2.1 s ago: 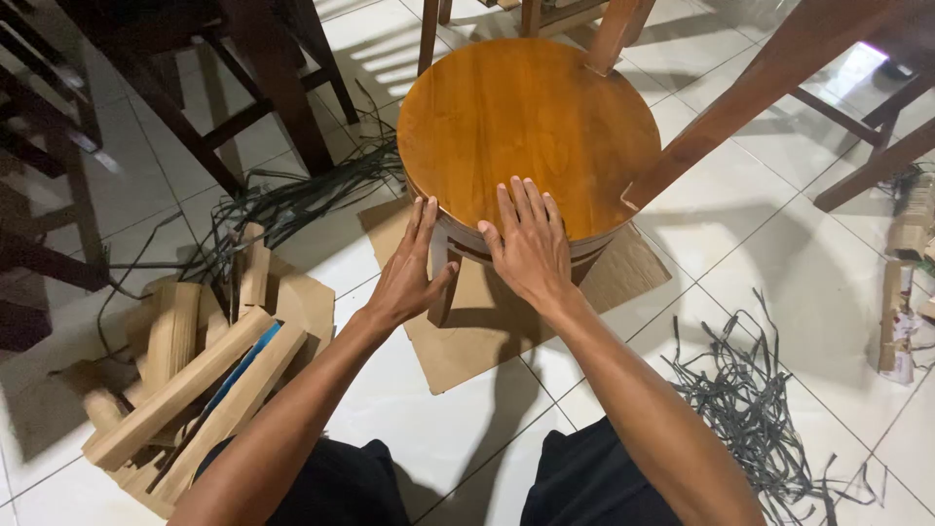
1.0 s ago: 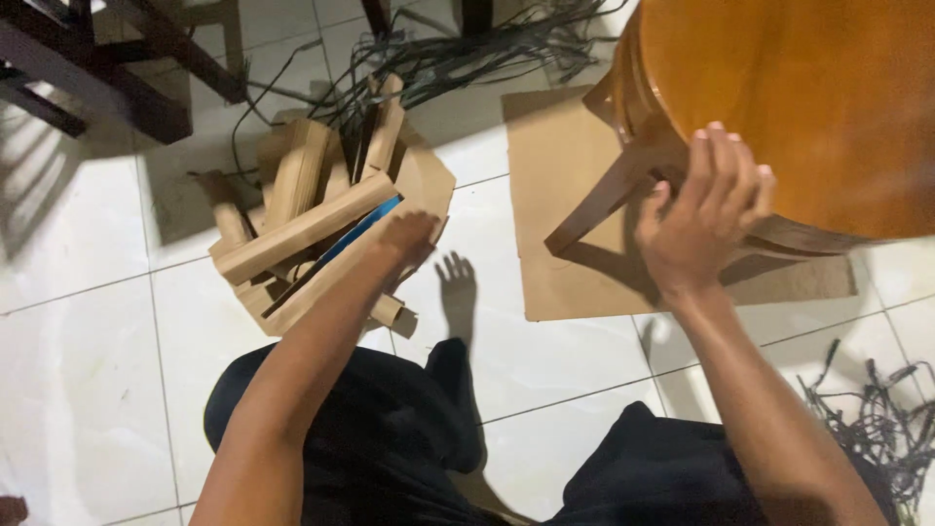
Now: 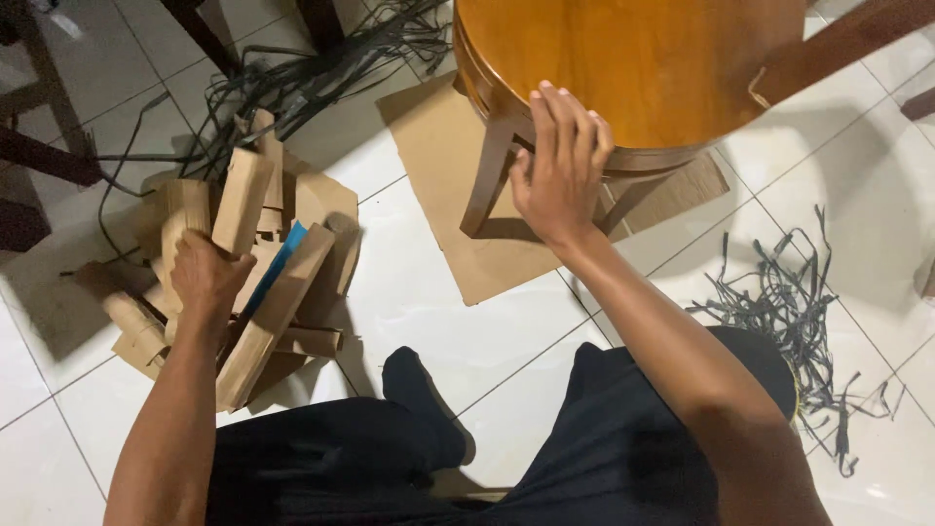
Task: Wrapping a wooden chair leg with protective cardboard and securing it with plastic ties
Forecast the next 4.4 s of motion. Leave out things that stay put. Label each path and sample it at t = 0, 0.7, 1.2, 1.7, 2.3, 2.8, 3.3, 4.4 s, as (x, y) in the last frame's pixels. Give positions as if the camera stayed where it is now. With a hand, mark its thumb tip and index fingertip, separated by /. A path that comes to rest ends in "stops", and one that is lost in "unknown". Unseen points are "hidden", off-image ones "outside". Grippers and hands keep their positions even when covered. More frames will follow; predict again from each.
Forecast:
long folded brown cardboard sleeve: (229, 234) (381, 200) (790, 287) (890, 283) (497, 258) (467, 190) (475, 172) (480, 116)
left hand: (248, 257)/(206, 246) (381, 215)/(330, 178) (523, 260)/(497, 188) (452, 92)/(443, 96) (471, 227)/(462, 188) (445, 175)/(428, 154) (470, 188)/(459, 148) (476, 199)/(472, 149)
right hand: (525, 152)/(535, 91) (544, 168)/(526, 154) (525, 208)/(557, 175) (560, 221)/(581, 177) (474, 223)/(494, 198) (526, 190)/(540, 204) (510, 196)/(511, 195) (465, 192)/(494, 194)

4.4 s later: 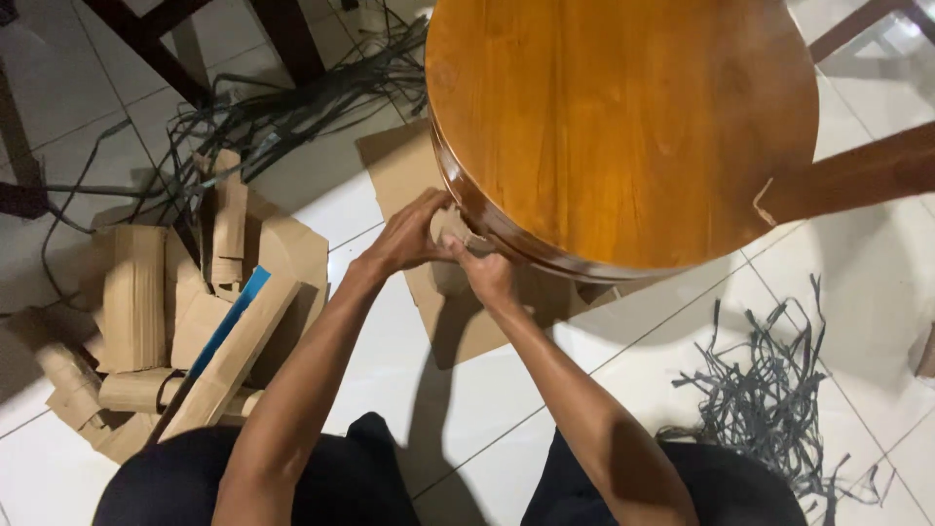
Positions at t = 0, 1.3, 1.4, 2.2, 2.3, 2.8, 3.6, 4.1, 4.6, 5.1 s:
long folded brown cardboard sleeve: (451, 244) (454, 270) (454, 268) (478, 287) (477, 286) (481, 279) (482, 284) (484, 278) (480, 285) (461, 279)
left hand: (459, 259)/(456, 202) (470, 272)/(475, 240) (469, 264)/(472, 245) (498, 293)/(487, 254) (473, 290)/(464, 235) (495, 297)/(472, 242) (499, 289)/(502, 263) (501, 290)/(494, 252) (494, 312)/(486, 287) (483, 273)/(483, 258)
right hand: (448, 248)/(481, 244) (436, 263)/(463, 224) (428, 259)/(445, 231) (469, 289)/(497, 276) (459, 293)/(483, 317) (520, 278)/(514, 275) (451, 273)/(484, 276) (480, 275)/(479, 276) (467, 287)/(484, 265) (459, 269)/(486, 246)

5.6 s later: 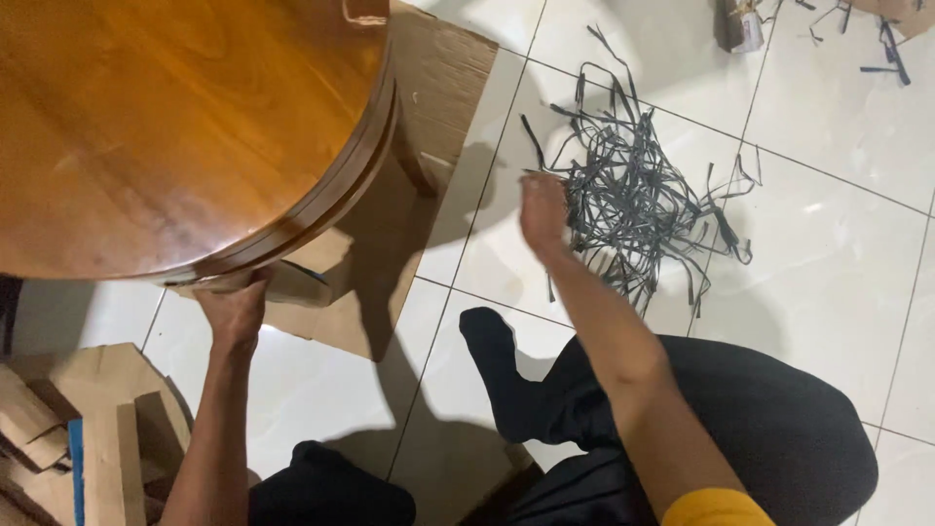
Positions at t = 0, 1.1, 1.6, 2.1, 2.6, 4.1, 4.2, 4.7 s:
long folded brown cardboard sleeve: (270, 285) (283, 266) (273, 273) (258, 275) (256, 276) (240, 284) stops
dark grey plastic tie: hidden (412, 286) (352, 272) (284, 255) (207, 236) (231, 288) (242, 306) (229, 297)
left hand: (271, 274)/(244, 249) (306, 245)/(282, 227) (302, 251)/(267, 230) (262, 270)/(234, 228) (195, 238)/(198, 225) (186, 314)/(199, 309) (190, 318)/(203, 315) (235, 314)/(237, 317)
right hand: (529, 194)/(522, 182) (359, 170)/(362, 181) (250, 233)/(264, 239) (218, 272)/(264, 238) (230, 260)/(253, 242) (256, 285)/(224, 276) (245, 284)/(225, 280) (240, 282)/(223, 283)

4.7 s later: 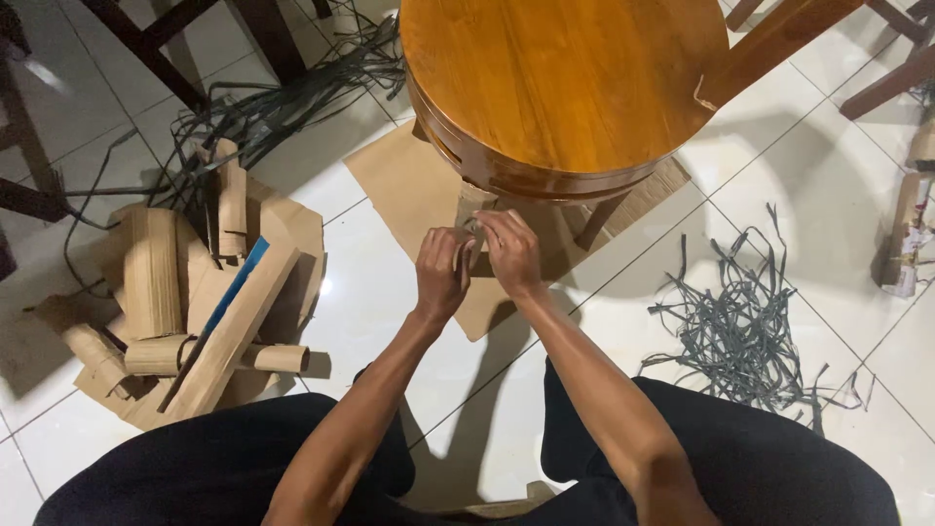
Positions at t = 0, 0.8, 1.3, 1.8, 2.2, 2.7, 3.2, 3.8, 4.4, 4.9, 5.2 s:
dark grey plastic tie: (472, 228) (474, 208) (473, 210) (479, 205) (473, 208) (477, 206) (484, 203) (486, 207) (476, 221) (481, 209) (480, 207)
left hand: (474, 239)/(471, 242) (467, 209)/(461, 214) (477, 214)/(463, 214) (474, 211)/(474, 223) (430, 207)/(448, 208) (427, 193)/(430, 195) (474, 206)/(469, 202) (476, 209)/(473, 212) stops
right hand: (478, 224)/(472, 218) (485, 222)/(473, 212) (480, 222)/(475, 213) (480, 226)/(475, 217) (506, 208)/(494, 207) (516, 213)/(507, 213) (514, 208)/(507, 205) (499, 213)/(495, 214) (481, 227)/(482, 224) (483, 216)/(483, 214) (479, 211)/(485, 212)

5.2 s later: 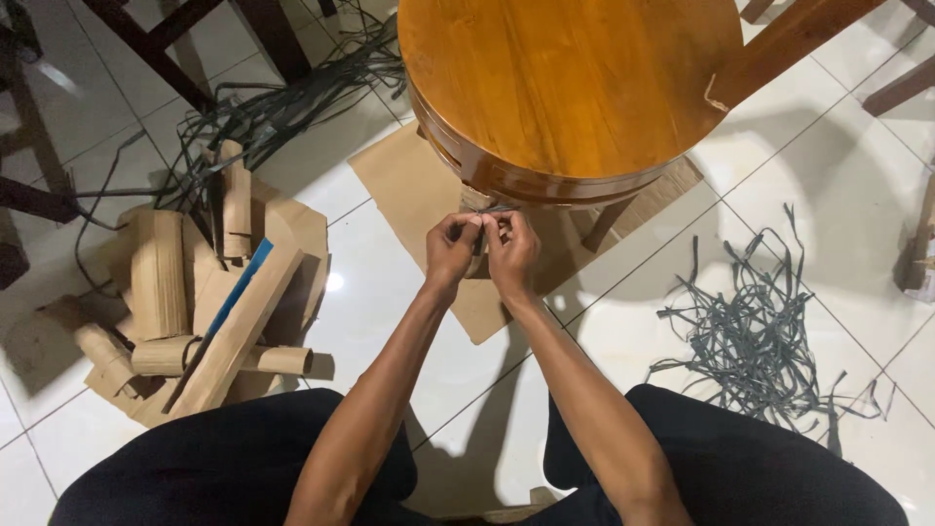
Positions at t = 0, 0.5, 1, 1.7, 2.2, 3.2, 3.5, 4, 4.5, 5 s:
dark grey plastic tie: hidden hidden hidden hidden hidden (657, 283) (673, 236) (638, 260) (522, 283) (502, 266)
left hand: (480, 221)/(481, 218) (475, 219)/(476, 209) (476, 224)/(474, 213) (466, 216)/(465, 215) (453, 233)/(454, 232) (486, 289)/(483, 293) (482, 283)/(478, 284) (455, 283)/(453, 281) (445, 204)/(444, 190) (466, 189)/(471, 191)
right hand: (484, 219)/(489, 220) (481, 232)/(478, 215) (487, 217)/(484, 220) (505, 213)/(497, 220) (544, 245)/(540, 241) (655, 279)/(664, 282) (671, 246)/(678, 244) (645, 254)/(645, 247) (520, 271)/(519, 265) (521, 248)/(516, 234)

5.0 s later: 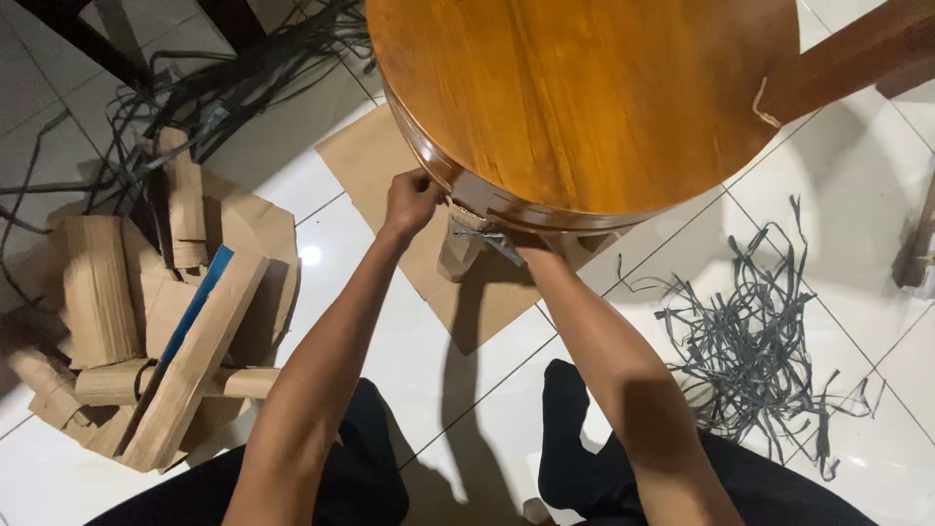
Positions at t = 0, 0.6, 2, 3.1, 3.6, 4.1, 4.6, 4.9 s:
dark grey plastic tie: (486, 276) (446, 258) (456, 252) (455, 235) (455, 231) (457, 245) (459, 245) (453, 250)
left hand: (442, 186)/(448, 188) (422, 263)/(422, 265) (447, 258)/(437, 252) (413, 232)/(420, 235) (413, 223)/(420, 227) (453, 247)/(448, 246) (450, 246)/(448, 250) (447, 240)/(447, 238)
right hand: (507, 249)/(501, 230) (485, 272)/(463, 259) (459, 259)/(465, 251) (503, 241)/(495, 243) (512, 242)/(523, 252) (472, 246)/(478, 255) (479, 245)/(486, 264) (462, 260)/(456, 272)

